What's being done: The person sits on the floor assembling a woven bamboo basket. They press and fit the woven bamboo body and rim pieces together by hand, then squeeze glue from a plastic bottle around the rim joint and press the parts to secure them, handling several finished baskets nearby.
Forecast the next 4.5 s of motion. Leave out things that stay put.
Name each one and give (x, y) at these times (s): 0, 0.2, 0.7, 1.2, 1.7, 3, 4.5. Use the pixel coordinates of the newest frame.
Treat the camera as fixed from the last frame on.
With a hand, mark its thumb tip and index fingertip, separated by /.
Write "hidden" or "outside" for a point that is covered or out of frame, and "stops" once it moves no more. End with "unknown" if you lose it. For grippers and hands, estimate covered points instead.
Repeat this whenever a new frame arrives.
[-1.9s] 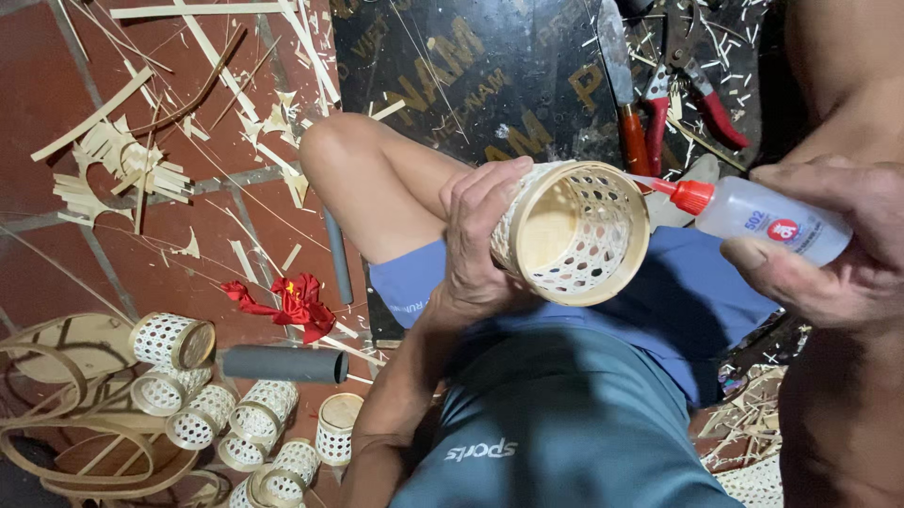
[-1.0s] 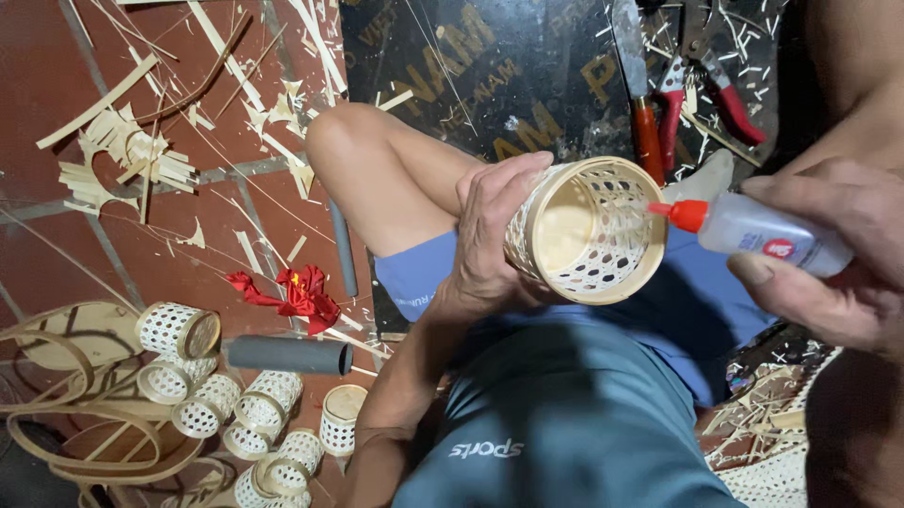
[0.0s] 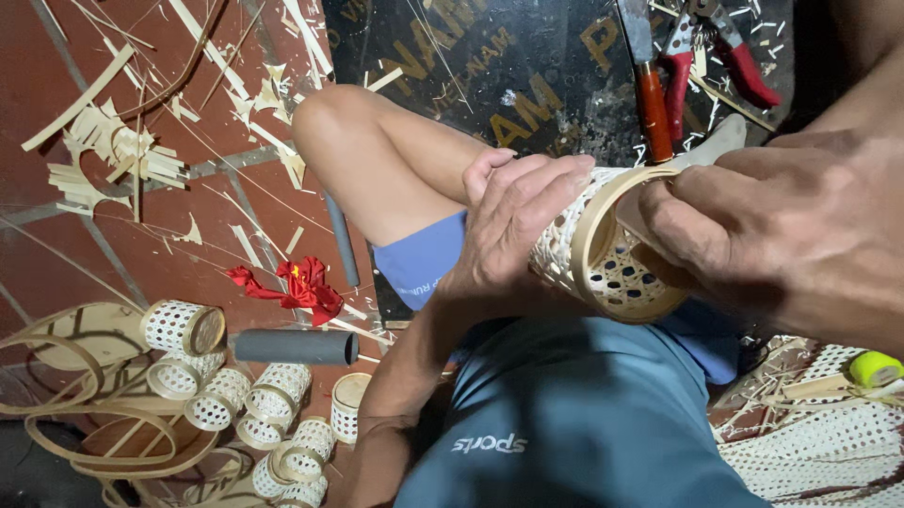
woven bamboo basket with base: (610, 243) (613, 230) (611, 230) (603, 243) (598, 248) (558, 101) (537, 118)
plastic glue bottle with red cap: (650, 216) (683, 224) (649, 244) (594, 278) hidden (717, 170) (738, 157)
left hand: (616, 288)/(574, 175) (610, 262)/(565, 170) (584, 239)/(562, 200) (590, 240)/(531, 204) (595, 248)/(554, 178) (467, 132)/(579, 97) (470, 162)/(537, 116)
right hand: (689, 226)/(655, 188) (700, 251)/(672, 183) (688, 283)/(643, 215) (642, 320)/(609, 258) (615, 326)/(584, 247) (703, 203)/(718, 132) (730, 188)/(762, 130)

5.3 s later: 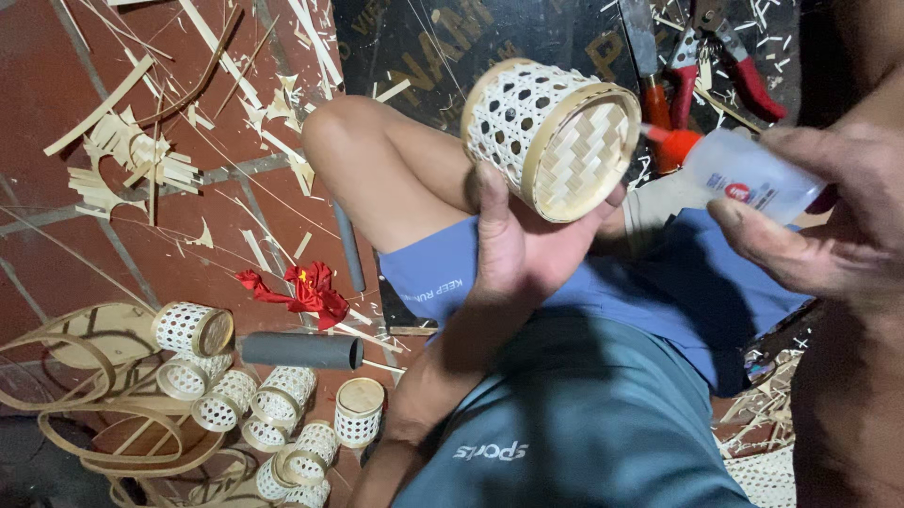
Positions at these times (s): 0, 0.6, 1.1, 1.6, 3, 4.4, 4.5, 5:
woven bamboo basket with base: (551, 140) (588, 159) (592, 161) (602, 157) (231, 480) hidden hidden hidden
plastic glue bottle with red cap: (746, 175) (726, 156) (717, 182) (667, 184) hidden outside outside outside
left hand: (478, 176)/(562, 121) (504, 172)/(596, 148) (506, 169)/(602, 151) (513, 167)/(613, 150) (225, 465)/(225, 480) (462, 128)/(456, 122) (459, 130)/(451, 124) (460, 128)/(450, 114)
right hand: (725, 202)/(772, 137) (696, 189)/(728, 135) (690, 206)/(716, 150) (665, 194)/(700, 148) outside outside outside outside

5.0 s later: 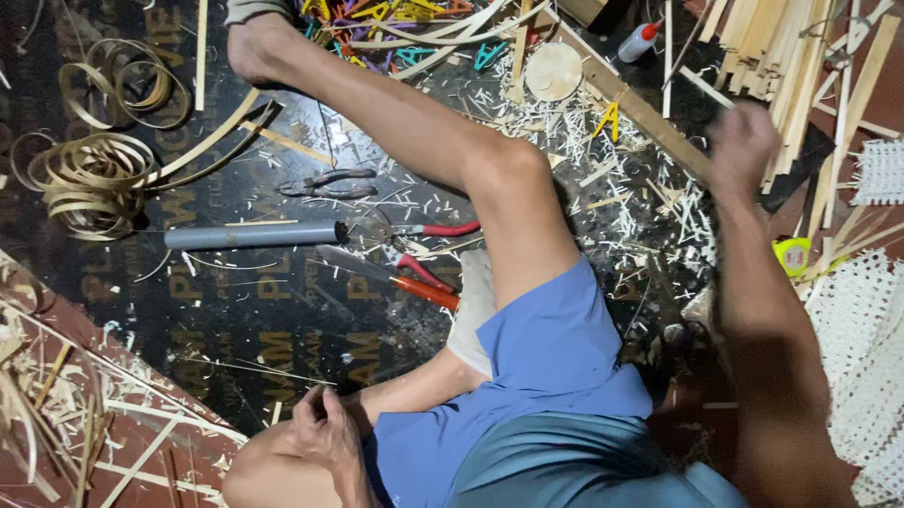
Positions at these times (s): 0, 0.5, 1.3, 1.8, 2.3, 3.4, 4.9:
white woven mesh strip: hidden hidden (857, 371) (872, 381) hidden (377, 309) (395, 297)
large dark scissors: (664, 310) (664, 310) (664, 310) (664, 310) (664, 310) (681, 301) (569, 295)
left hand: (329, 390)/(319, 386) (306, 362)/(302, 355) (312, 365)/(309, 360) (322, 365)/(316, 357) (356, 347)/(354, 338) (420, 306)/(448, 266) (456, 284)/(496, 254)
right hand: (732, 101)/(727, 107) (902, 379)/outside (786, 407)/(798, 424) (803, 405)/(834, 427) unknown

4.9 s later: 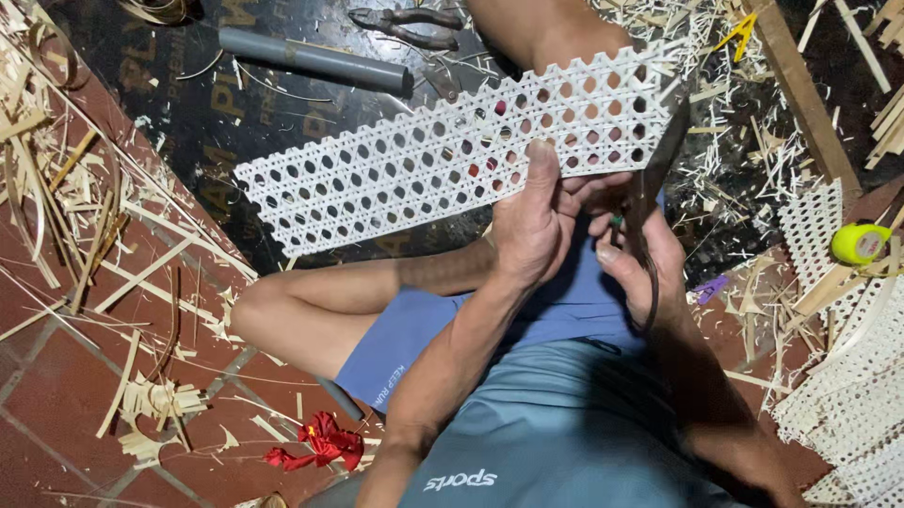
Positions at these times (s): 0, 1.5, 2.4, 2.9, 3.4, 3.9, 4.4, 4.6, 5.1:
white woven mesh strip: (459, 152) (526, 169) (411, 234) (290, 271) (312, 294) (282, 304) (281, 300) (275, 300) (263, 317)
large dark scissors: (650, 198) (723, 156) hidden hidden hidden hidden hidden hidden hidden
left hand: (534, 151)/(582, 135) (609, 182)/(638, 171) (369, 219)/(381, 185) (279, 272)/(252, 254) (315, 333)/(290, 283) (312, 318)/(227, 297) (310, 327)/(243, 298) (310, 330)/(231, 298) (303, 330)/(211, 313)
right hand: (603, 249)/(604, 203) (681, 206)/(680, 189) (461, 269)/(451, 274) (332, 259)/(333, 252) (313, 258)/(308, 262) (291, 302)/(287, 285) (300, 321)/(293, 315) (298, 323)/(288, 319) (270, 109)/(266, 102)

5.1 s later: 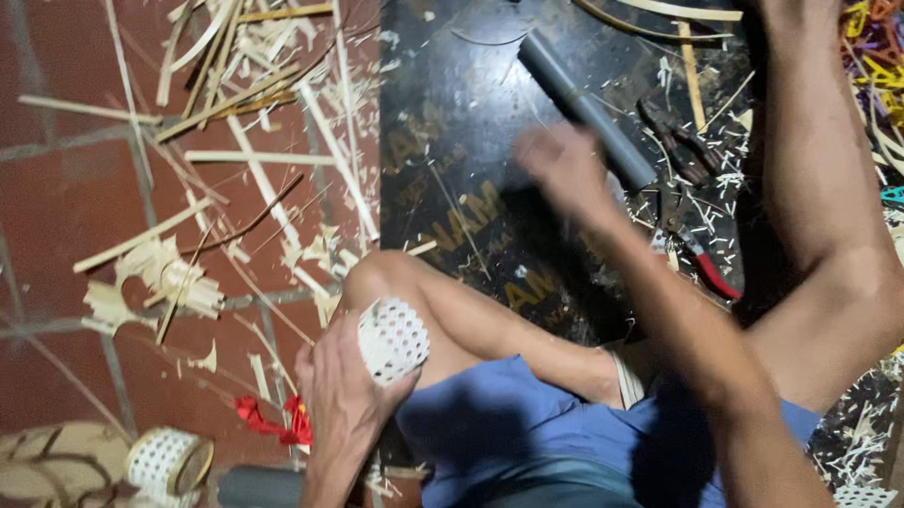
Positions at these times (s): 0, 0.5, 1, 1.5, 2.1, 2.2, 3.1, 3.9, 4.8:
white woven mesh strip: (391, 341) (383, 326) (392, 332) (391, 329) (390, 333) (392, 333) (399, 337) (382, 366) (390, 343)
bamboo rim ring: hidden hidden (593, 81) (401, 311) (400, 322) (402, 322) (409, 326) (378, 360) (353, 358)
left hand: (414, 374)/(352, 309) (411, 352)/(342, 291) (422, 357)/(351, 300) (427, 350)/(345, 311) (424, 358)/(342, 330) (425, 359)/(344, 331) (430, 364)/(344, 337) (390, 390)/(340, 338) (370, 385)/(384, 360)
right hand: (521, 159)/(518, 148) (739, 45)/(742, 50) (593, 64)/(584, 67) (417, 286)/(405, 275) (399, 296)/(399, 283) (402, 295)/(402, 282) (405, 293)/(397, 287) (400, 361)/(390, 345) outside

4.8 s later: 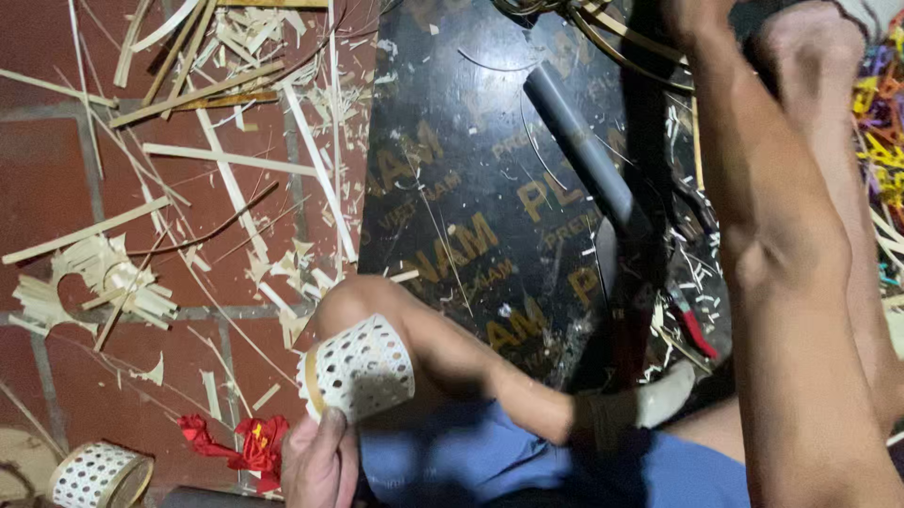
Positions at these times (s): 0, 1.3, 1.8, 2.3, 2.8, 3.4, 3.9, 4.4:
white woven mesh strip: (359, 370) (356, 348) (372, 374) (439, 372) (551, 250) (534, 286) stops
bamboo rim ring: (316, 384) (317, 374) (344, 395) (393, 391) (528, 258) hidden hidden hidden
bamboo rim ring: hidden (559, 206) (411, 360) (459, 380) (562, 246) (534, 287) stops
left hand: (332, 415)/(351, 387) (353, 396)/(358, 358) (367, 416)/(382, 379) (403, 406)/(419, 365) (523, 272)/(527, 248) (509, 270)/(507, 256) unknown
right hand: (670, 14)/(674, 5) (495, 236)/(495, 221) (417, 404)/(421, 398) (461, 430)/(488, 332) (597, 250)/(602, 215) (560, 262)/(563, 261) unknown

